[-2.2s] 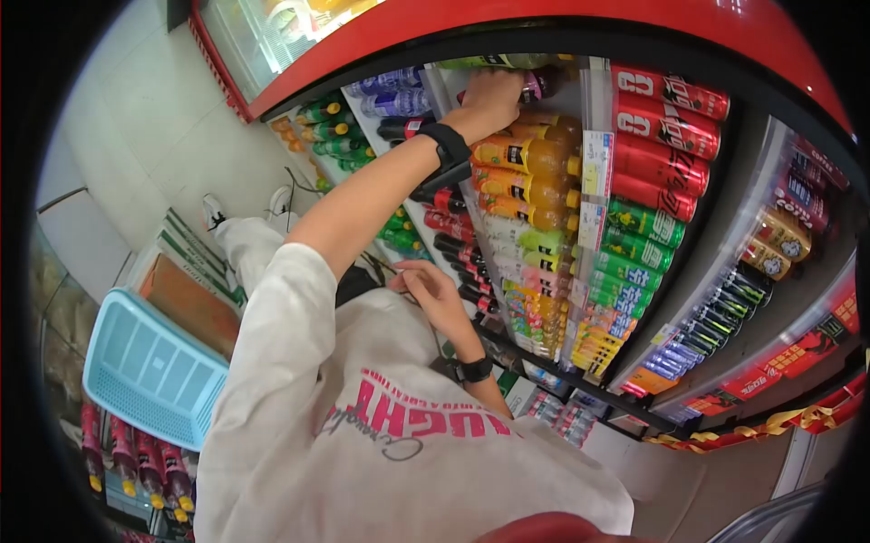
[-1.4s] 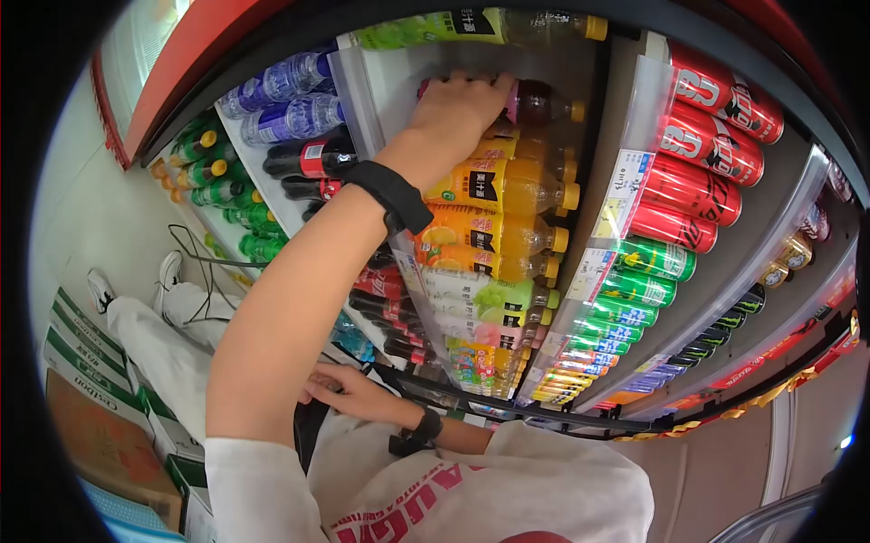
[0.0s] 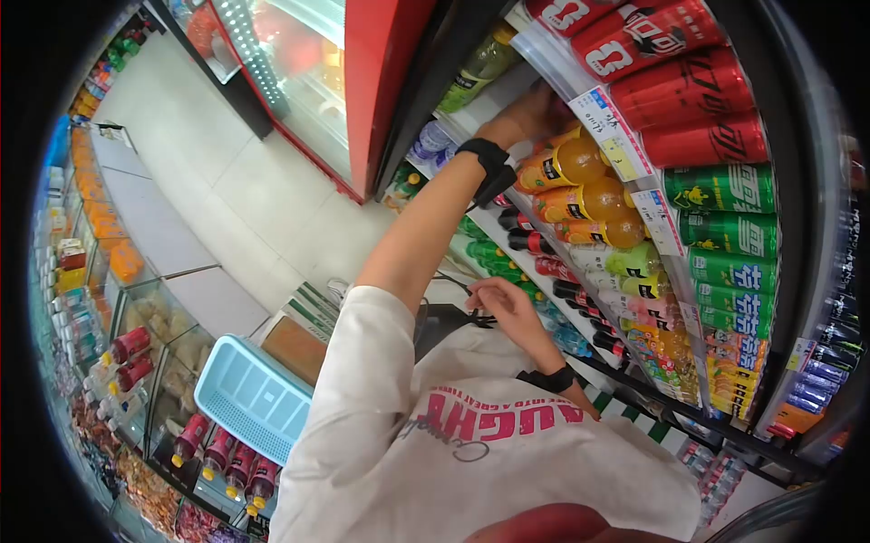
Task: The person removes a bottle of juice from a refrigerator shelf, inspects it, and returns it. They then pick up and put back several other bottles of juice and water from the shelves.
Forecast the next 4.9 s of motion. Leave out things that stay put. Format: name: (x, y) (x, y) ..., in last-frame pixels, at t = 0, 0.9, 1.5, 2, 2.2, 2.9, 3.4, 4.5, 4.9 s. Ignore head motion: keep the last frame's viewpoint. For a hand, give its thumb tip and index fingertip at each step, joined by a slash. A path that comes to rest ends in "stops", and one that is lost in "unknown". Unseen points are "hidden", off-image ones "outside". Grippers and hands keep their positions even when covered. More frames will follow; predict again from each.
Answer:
grape juice bottle with pink label and yellow cap: (190, 438) (190, 438) (189, 439) (160, 467) (133, 436) (281, 241) (498, 231) (508, 291) (510, 319)
left hand: (570, 125)/(565, 90) (96, 358)/(96, 344) (174, 452)/(178, 465) (144, 483)/(145, 490) (119, 482)/(115, 476) (174, 229)/(226, 199) (485, 273)/(503, 197) (503, 140)/(503, 128) (566, 119)/(573, 103)
right hand: (483, 293)/(472, 291) (348, 249)/(340, 248) (256, 295)/(257, 298) (265, 270)/(263, 275) (253, 282)/(250, 280) (302, 349)/(293, 246) (452, 273)/(474, 214) (471, 306)/(491, 261) (503, 335)/(505, 281)

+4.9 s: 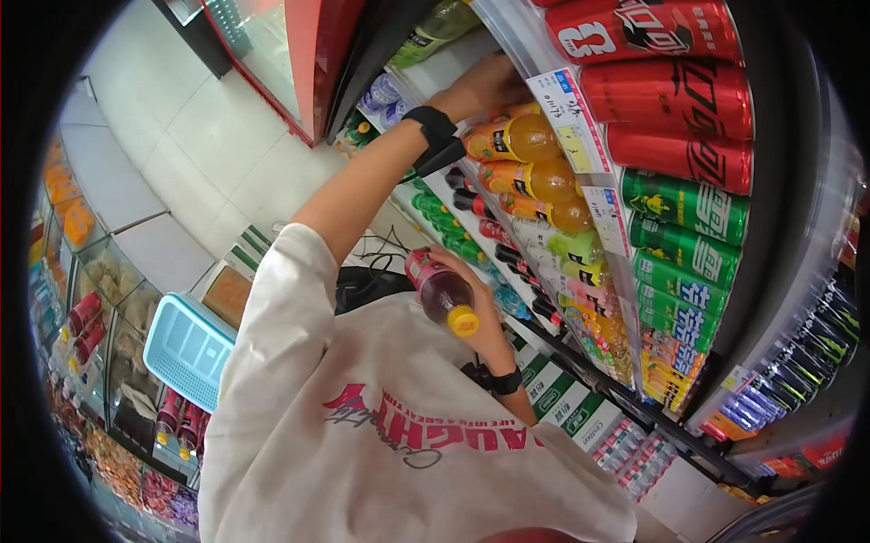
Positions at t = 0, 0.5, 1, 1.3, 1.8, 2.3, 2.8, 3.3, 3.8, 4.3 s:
grape juice bottle with pink label and yellow cap: (440, 289) (460, 286) (468, 251) (460, 170) (471, 116) (497, 77) (493, 67) (486, 66) (493, 69) (502, 73)
left hand: (530, 90)/(543, 74) (527, 80)/(538, 65) (451, 279)/(461, 205) (467, 221)/(443, 157) (497, 124)/(477, 90) (509, 86)/(504, 55) (492, 88)/(477, 57) (497, 71)/(488, 40) (487, 67)/(487, 48) (510, 84)/(511, 46)
right hand: (429, 309)/(435, 255) (442, 304)/(453, 259) (439, 277)/(452, 239) (426, 244)/(456, 196) (472, 249)/(461, 228) (471, 246)/(456, 233) (459, 234)/(441, 223) (475, 240)/(453, 230) (476, 244)/(455, 234) (459, 236)/(440, 226)

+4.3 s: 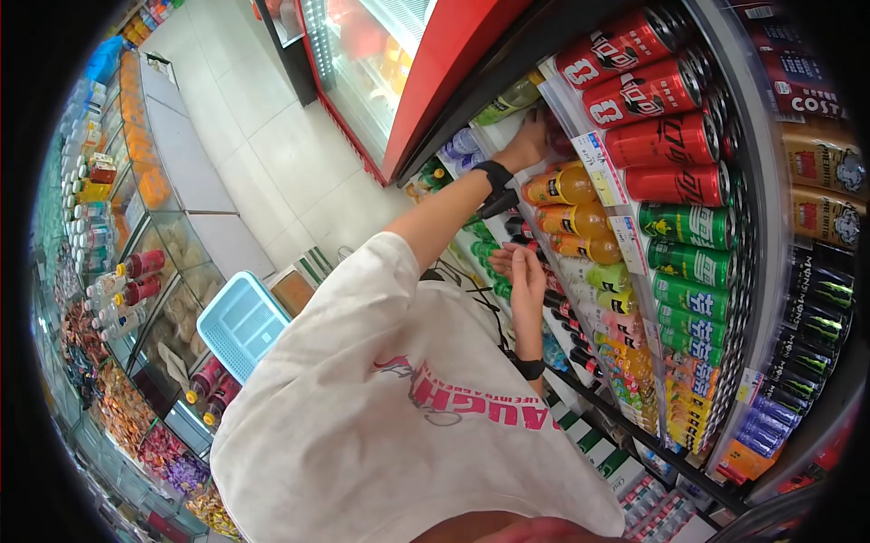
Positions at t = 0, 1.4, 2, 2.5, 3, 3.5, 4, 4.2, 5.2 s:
grape juice bottle with pink label and yellow cap: hidden hidden (201, 392) (137, 380) (347, 227) (473, 220) (524, 204) (531, 174) (555, 149)
left hand: (561, 145)/(563, 114) (153, 387)/(149, 388) (191, 385)/(188, 395) (129, 360)/(122, 371) (297, 201)/(297, 165) (489, 253)/(482, 212) (520, 235)/(518, 184) (523, 196)/(540, 149) (551, 154)/(557, 129)
right hand: (519, 251)/(505, 246) (333, 221)/(327, 228) (327, 225)/(321, 232) (336, 234)/(331, 216) (350, 277)/(358, 230) (444, 262)/(471, 210) (527, 254)/(539, 237) (551, 273)/(524, 268) (540, 270)/(512, 270)

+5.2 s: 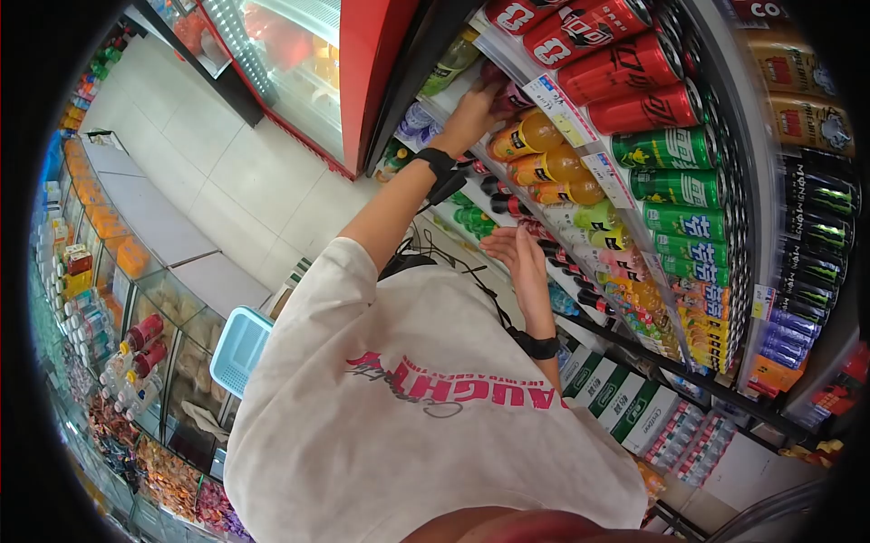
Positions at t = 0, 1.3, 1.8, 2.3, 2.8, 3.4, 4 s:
grape juice bottle with pink label and yellow cap: (255, 444) (255, 444) (256, 439) (238, 447) (192, 325) (448, 194) (493, 128)
left hand: (507, 107)/(506, 80) (123, 342)/(132, 323) (237, 460)/(236, 471) (225, 460)/(223, 469) (162, 363)/(124, 361) (475, 223)/(452, 170) (498, 148)/(494, 99)
right hand: (524, 227)/(495, 234) (400, 185)/(383, 203) (294, 234)/(294, 254) (313, 233)/(308, 256) (300, 293)/(288, 220) (445, 221)/(475, 181) (497, 238)/(494, 227)

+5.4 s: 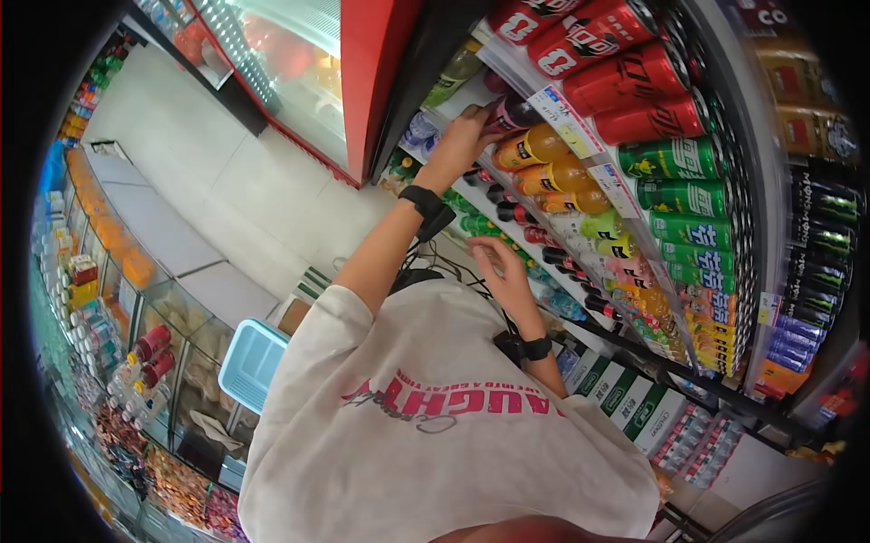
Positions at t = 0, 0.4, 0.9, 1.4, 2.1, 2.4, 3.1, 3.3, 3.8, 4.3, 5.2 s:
grape juice bottle with pink label and yellow cap: (507, 117) (512, 108) stops
left hand: (500, 136)/(494, 105) (503, 126)/(501, 95) (517, 117)/(510, 93) (503, 98)/(505, 82) (498, 85)/(499, 78) (499, 79)/(500, 69) (510, 79)/(514, 73) (510, 75)/(518, 80) (496, 120)/(496, 109) (174, 334)/(180, 301) (276, 464)/(279, 476)
right hand: (478, 252)/(473, 244) (466, 261)/(461, 254) (470, 264)/(465, 254) (485, 249)/(479, 241) (474, 269)/(469, 264) (479, 269)/(473, 265) (475, 268)/(469, 265) (479, 270)/(473, 266) (467, 263)/(461, 259) (452, 165)/(463, 143) (331, 182)/(321, 186)

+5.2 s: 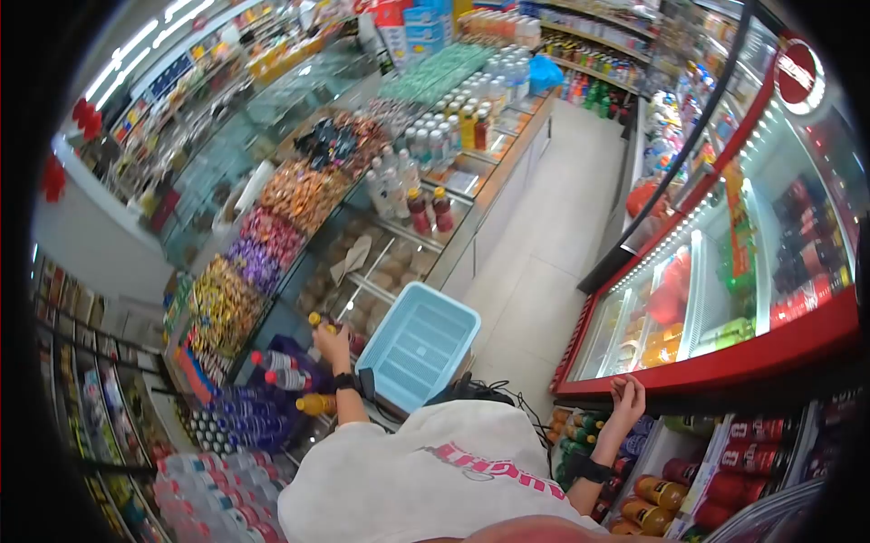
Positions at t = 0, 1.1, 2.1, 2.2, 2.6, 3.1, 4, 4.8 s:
grape juice bottle with pink label and yellow cap: (343, 337) (580, 369) (652, 467) (657, 469) (676, 463) (692, 452) stops
left hand: (341, 325)/(326, 324) (594, 342)/(597, 322) (646, 463)/(675, 458) (652, 460)/(680, 462) (662, 459)/(686, 447) (675, 459)/(690, 439) (681, 450)/(695, 437) (671, 484)/(695, 448)
right hand: (633, 382)/(627, 377) (564, 399)/(597, 368) (625, 496)/(634, 492) (623, 505)/(627, 499) (606, 500)/(606, 493) (608, 488)/(607, 481) stops

